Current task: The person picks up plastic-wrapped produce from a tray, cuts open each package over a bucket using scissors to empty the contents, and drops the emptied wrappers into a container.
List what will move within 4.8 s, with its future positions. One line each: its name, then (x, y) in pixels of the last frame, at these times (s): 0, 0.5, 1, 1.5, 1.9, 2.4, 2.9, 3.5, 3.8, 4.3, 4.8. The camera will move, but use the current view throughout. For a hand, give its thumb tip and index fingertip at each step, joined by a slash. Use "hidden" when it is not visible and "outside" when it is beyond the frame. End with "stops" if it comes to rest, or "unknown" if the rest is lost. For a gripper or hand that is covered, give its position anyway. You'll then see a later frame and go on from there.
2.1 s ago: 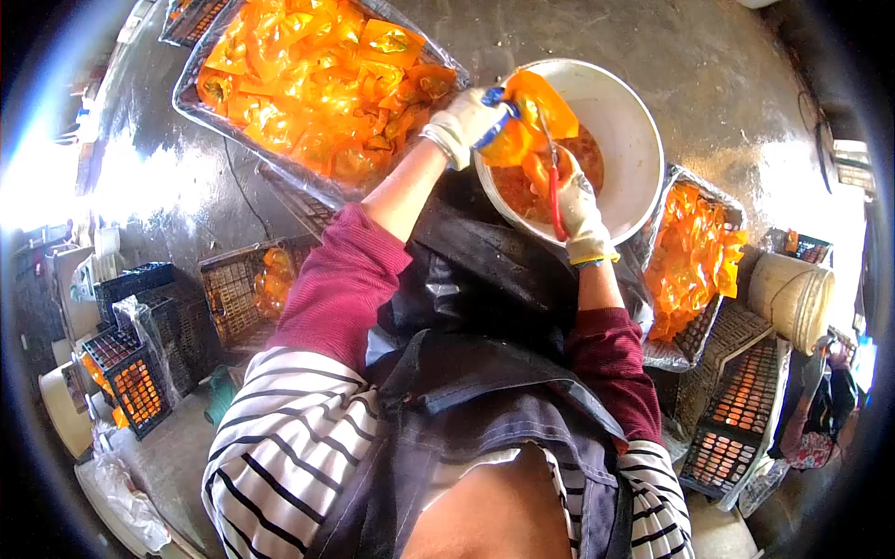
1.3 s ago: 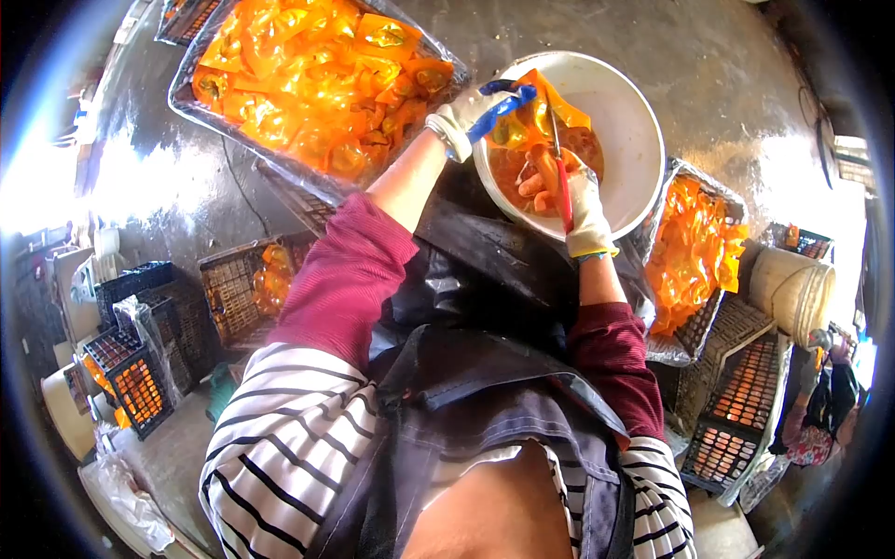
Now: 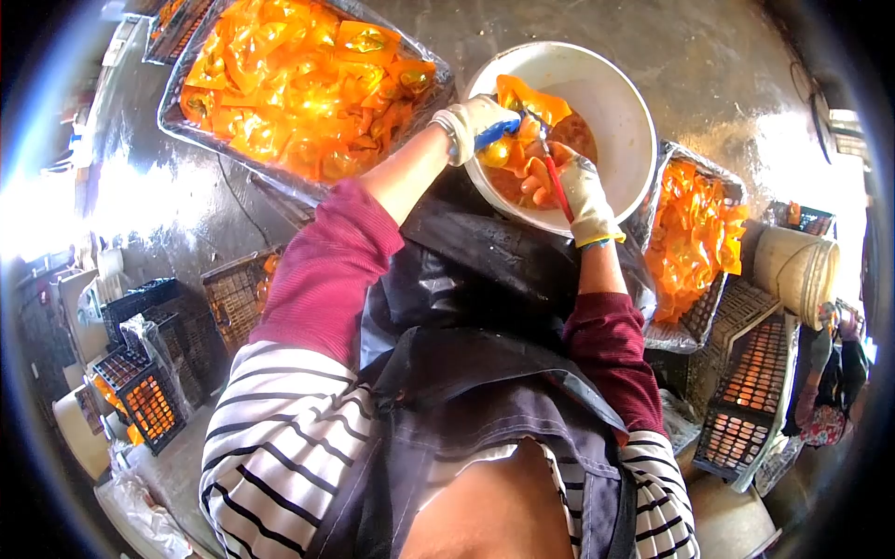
red-handled scissors: (548, 158) (561, 159) (571, 162) (597, 140) (580, 142) (565, 151) (557, 153) (573, 148) (568, 152) stops
orange plastic produce packet: (523, 119) (528, 132) (539, 130) (541, 98) (547, 101) (510, 72) (524, 81) (540, 80) (547, 93) (539, 100) (552, 103)
left hand: (521, 126)/(515, 130) (532, 122)/(530, 128) (523, 145)/(520, 150) (541, 85)/(547, 76) (573, 112)/(567, 101) (518, 69)/(515, 55) (515, 64)/(519, 69) (525, 82)/(529, 68) (521, 84)/(519, 80) (508, 105)/(509, 73) (538, 80)/(541, 74)
right hand: (532, 163)/(532, 152) (563, 153)/(561, 145) (574, 150)/(574, 146) (590, 130)/(574, 123) (570, 138)/(568, 127) (547, 149)/(543, 148) (538, 152)/(539, 143) (556, 145)/(550, 144) (549, 151)/(548, 147) (544, 162)/(548, 157) (551, 148)/(541, 148)

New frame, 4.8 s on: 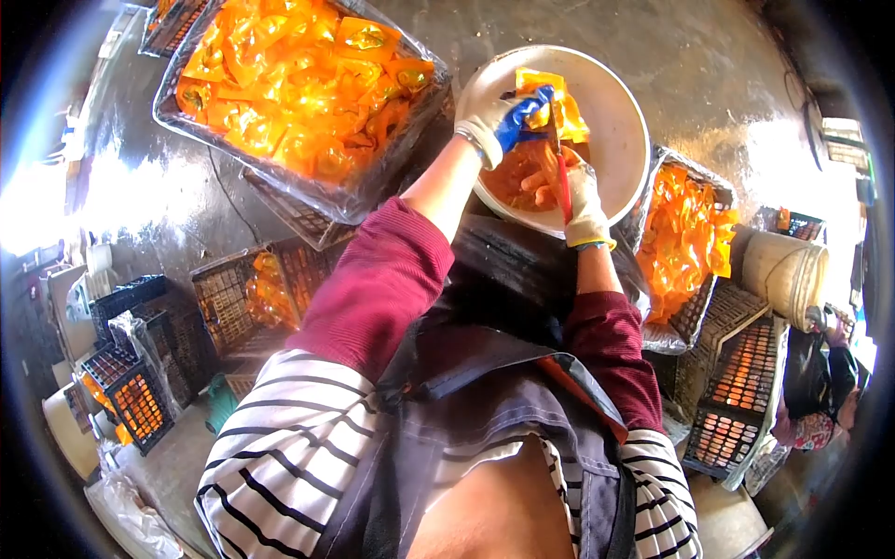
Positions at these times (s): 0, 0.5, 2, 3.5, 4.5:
red-handled scissors: (561, 155) (559, 154) (683, 194) (540, 148) (557, 145)
orange plastic produce packet: hidden hidden (322, 129) (515, 85) (545, 98)
left hand: (539, 83)/(541, 77) (533, 108)/(527, 92) (291, 126)/(306, 109) (498, 56)/(517, 59) (518, 101)/(517, 89)
right hand: (548, 150)/(538, 150) (552, 156)/(549, 150) (704, 163)/(676, 148) (528, 148)/(524, 146) (545, 146)/(549, 139)

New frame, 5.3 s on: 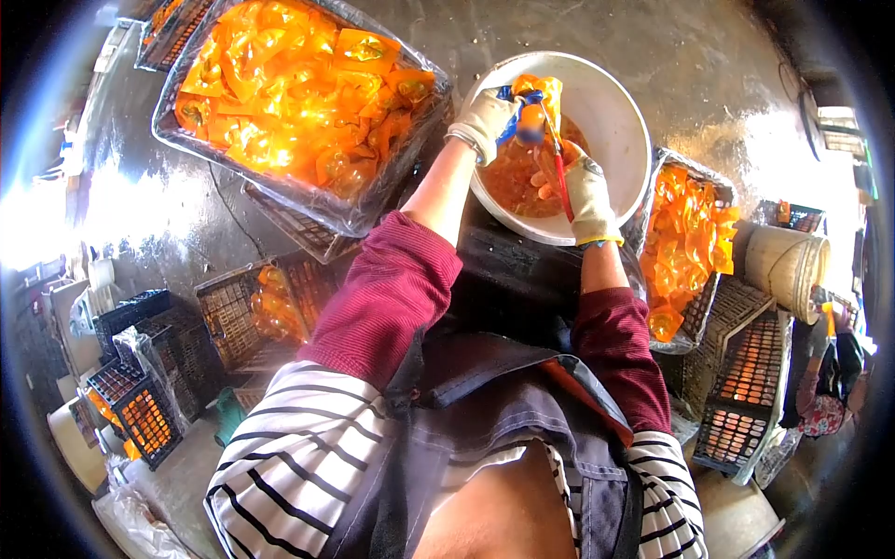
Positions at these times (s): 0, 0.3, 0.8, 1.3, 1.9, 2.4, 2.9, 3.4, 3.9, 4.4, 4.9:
red-handled scissors: (558, 155) (588, 148) (704, 306) hidden hidden hidden hidden hidden hidden hidden (573, 187)
orange plastic produce packet: (538, 102) (574, 91) (721, 272) (725, 232) hidden hidden hidden hidden hidden hidden hidden
orange plastic produce packet: hidden hidden hidden hidden hidden hidden hidden hidden hidden (296, 84) (497, 102)
left hand: (521, 100)/(525, 83) (556, 117)/(544, 75) (538, 114)/(544, 111) (553, 130)/(559, 99) (573, 117)/(575, 103) (235, 65)/(209, 52) (318, 92)/(294, 66) (286, 46)/(261, 18) (320, 83)/(309, 52) (264, 83)/(279, 66) (468, 82)/(485, 83)
right hand: (546, 155)/(545, 151) (592, 148)/(596, 133) (700, 315)/(701, 303) (715, 257)/(714, 265) (652, 339)/(658, 334) (706, 292)/(706, 279) (665, 264)/(668, 249) (662, 294)/(669, 275) (657, 284)/(664, 264) (667, 291)/(670, 271) (553, 187)/(553, 177)

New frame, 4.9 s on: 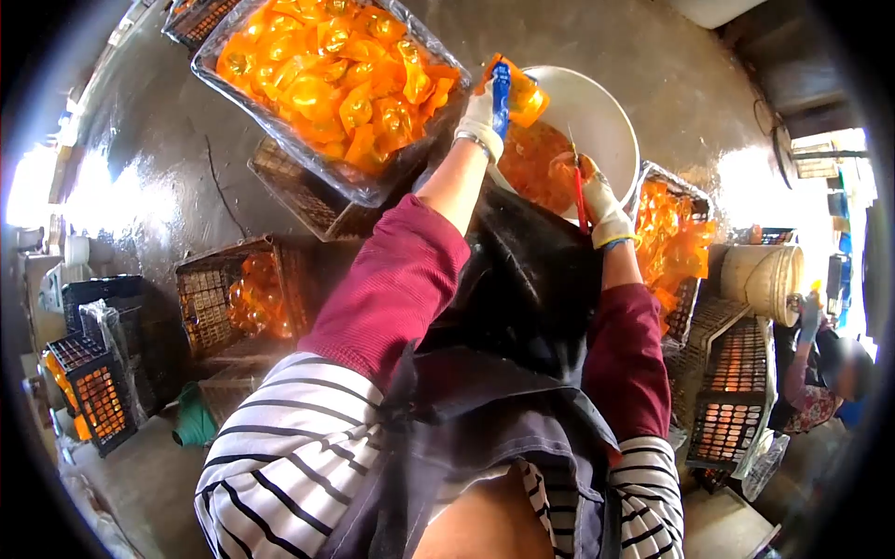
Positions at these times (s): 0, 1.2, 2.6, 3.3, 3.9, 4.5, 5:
red-handled scissors: (578, 170) (577, 166) (578, 166) (655, 198) (611, 148) (592, 168) (579, 168)
orange plastic produce packet: (519, 94) (559, 110) (569, 123) hidden hidden hidden hidden
orange plastic produce packet: hidden hidden hidden (420, 74) (577, 132) (545, 99) (561, 108)
left hand: (500, 72)/(508, 79) (556, 126)/(553, 120) (551, 124)/(538, 115) (428, 81)/(409, 76) (567, 140)/(559, 118) (545, 92)/(536, 92) (544, 95)/(552, 92)
right hand: (561, 169)/(560, 163) (564, 164)/(562, 156) (569, 164)/(565, 161) (674, 184)/(649, 160) (592, 154)/(579, 144) (580, 156)/(578, 150) (565, 167)/(561, 164)

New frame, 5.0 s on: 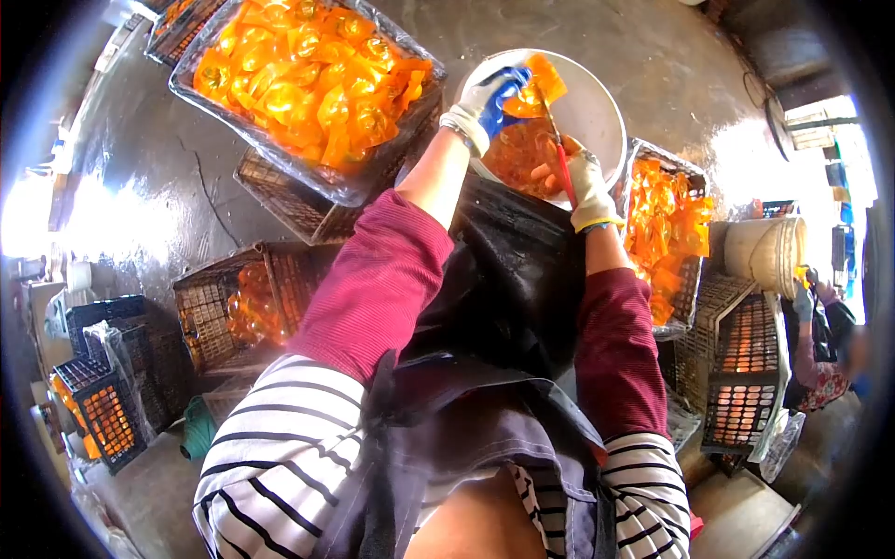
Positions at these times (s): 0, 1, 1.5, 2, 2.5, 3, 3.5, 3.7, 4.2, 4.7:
red-handled scissors: (559, 147) (553, 146) (561, 143) (619, 141) (616, 158) (609, 146) (550, 148) (549, 152) (546, 150) (549, 144)
orange plastic produce packet: (534, 87) (543, 106) (551, 98) (624, 92) hidden hidden hidden hidden hidden hidden
orange plastic produce packet: hidden hidden hidden hidden hidden (281, 101) (509, 86) (513, 97) (511, 90) (526, 85)
left hand: (514, 74)/(523, 71) (519, 99)/(509, 97) (532, 102)/(519, 100) (485, 75)/(480, 65) (372, 136)/(343, 127) (301, 105)/(309, 105) (495, 64)/(499, 63) (502, 76)/(501, 76) (500, 69)/(502, 66) (504, 95)/(504, 76)
right hand: (545, 147)/(541, 145) (542, 141)/(539, 143) (553, 141)/(544, 138) (613, 135)/(604, 127) (636, 138)/(604, 120) (610, 129)/(585, 122) (541, 150)/(531, 144) (536, 155)/(529, 147) (538, 152)/(532, 148) (540, 147)/(536, 139)

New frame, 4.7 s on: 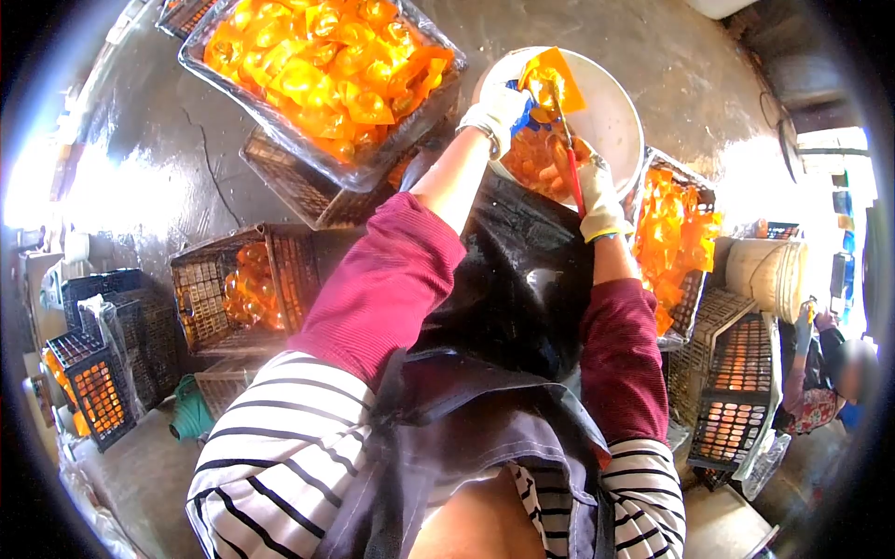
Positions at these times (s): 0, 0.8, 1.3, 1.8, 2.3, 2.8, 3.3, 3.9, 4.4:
red-handled scissors: (569, 147) (573, 147) (573, 147) (585, 144) (648, 176) (633, 155) (612, 145) (568, 148) (570, 147)
orange plastic produce packet: (551, 85) (562, 100) (562, 99) (575, 102) hidden hidden hidden hidden hidden
orange plastic produce packet: hidden hidden hidden hidden hidden (379, 52) (450, 44) (549, 84) (551, 86)
left hand: (528, 93)/(528, 73) (536, 90)/(531, 86) (542, 96)/(538, 80) (557, 109)/(541, 96) (386, 81)/(357, 58) (379, 57)/(374, 56) (447, 33)/(454, 31) (545, 65)/(543, 64) (556, 96)/(555, 90)
right hand: (560, 149)/(556, 140) (561, 147)/(558, 143) (573, 141)/(556, 143) (591, 147)/(594, 144) (677, 170)/(641, 138) (645, 138)/(616, 124) (606, 137)/(581, 132) (552, 144)/(547, 145) (561, 144)/(557, 138)

